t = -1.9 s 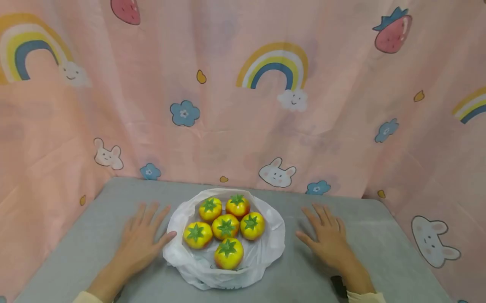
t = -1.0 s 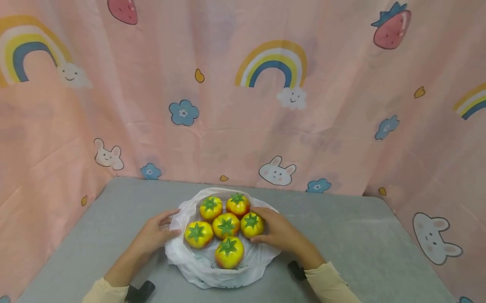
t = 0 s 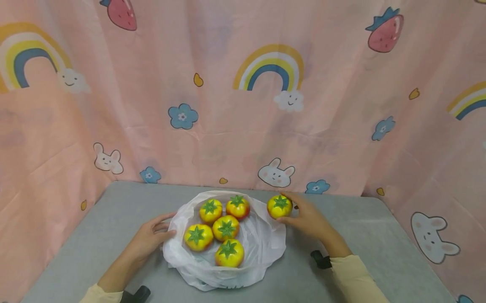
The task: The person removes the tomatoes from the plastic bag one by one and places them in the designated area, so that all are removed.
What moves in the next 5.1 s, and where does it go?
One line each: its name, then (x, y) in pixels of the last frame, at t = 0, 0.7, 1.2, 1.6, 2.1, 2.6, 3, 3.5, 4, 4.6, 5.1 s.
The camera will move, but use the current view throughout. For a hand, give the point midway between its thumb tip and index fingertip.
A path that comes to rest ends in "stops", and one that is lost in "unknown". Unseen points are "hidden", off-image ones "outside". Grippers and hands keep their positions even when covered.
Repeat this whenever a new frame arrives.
yellow-red tomato: (279, 207) (298, 214) stops
yellow-red tomato: (229, 254) (229, 254) (229, 254) (229, 254) (229, 254) (230, 254) (229, 255) (228, 255) (238, 247) (265, 236) (289, 227)
right hand: (284, 205) (302, 211) (303, 210) (292, 215) (250, 236) (236, 248) (235, 252) (234, 254) (244, 246) (271, 234) (294, 224)

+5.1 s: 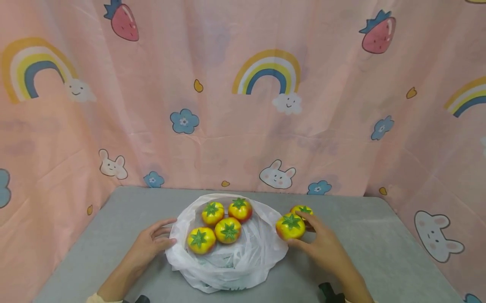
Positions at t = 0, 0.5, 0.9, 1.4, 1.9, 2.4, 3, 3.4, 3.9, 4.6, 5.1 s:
yellow-red tomato: (290, 227) (308, 221) (322, 214) (327, 212) (327, 218) stops
right hand: (296, 224) (314, 218) (328, 210) (334, 209) (333, 215) (333, 212) (292, 209) (256, 223) (238, 225) (234, 235) (232, 236)

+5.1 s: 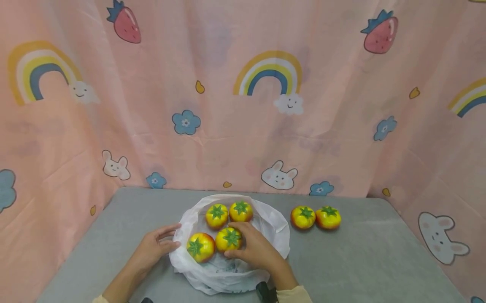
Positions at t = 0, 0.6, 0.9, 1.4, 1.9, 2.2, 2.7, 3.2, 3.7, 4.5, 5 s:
yellow-red tomato: (229, 240) (229, 241) (229, 241) (229, 235) (227, 233) (237, 232) (263, 226) (290, 224) (306, 221) (331, 216) (342, 211)
right hand: (234, 237) (234, 238) (233, 238) (235, 232) (234, 230) (243, 229) (267, 223) (293, 220) (309, 217) (333, 211) (346, 207)

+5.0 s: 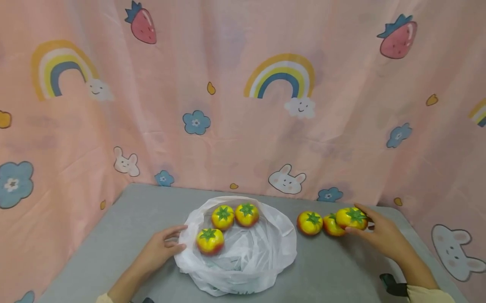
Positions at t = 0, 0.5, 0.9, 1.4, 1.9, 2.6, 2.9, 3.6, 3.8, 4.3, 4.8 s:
yellow-red tomato: (352, 219) (365, 216) (364, 224) (362, 228) stops
right hand: (355, 214) (369, 211) (369, 218) (367, 222) (361, 215) (305, 215) (289, 218) (241, 224) (230, 226) (219, 234) (218, 238)

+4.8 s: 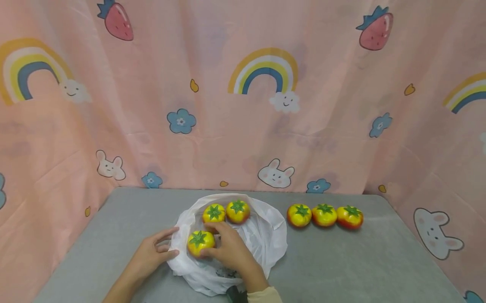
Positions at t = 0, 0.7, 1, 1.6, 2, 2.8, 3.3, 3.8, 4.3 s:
yellow-red tomato: (201, 243) (201, 245) (202, 239) (211, 235) (231, 236) (260, 241) (267, 237) (278, 232) (293, 228)
right hand: (210, 237) (208, 243) (209, 236) (217, 232) (236, 234) (263, 238) (270, 234) (282, 228) (297, 224)

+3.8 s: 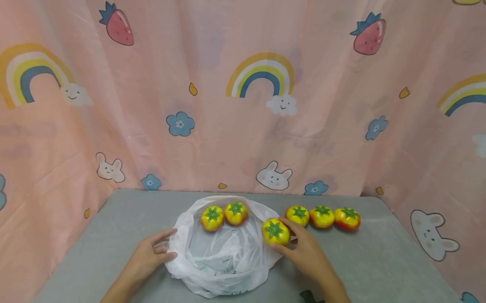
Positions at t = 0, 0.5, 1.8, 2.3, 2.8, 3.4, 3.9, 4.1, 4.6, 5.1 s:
yellow-red tomato: (276, 233) (290, 229) (303, 239) stops
yellow-red tomato: (235, 213) (235, 213) (235, 213) (235, 213) (235, 213) (236, 213) (236, 213) (235, 212) (235, 214) (239, 222)
right hand: (280, 229) (294, 225) (307, 234) (304, 221) (267, 202) (244, 206) (243, 212) (243, 212) (243, 213) (247, 221)

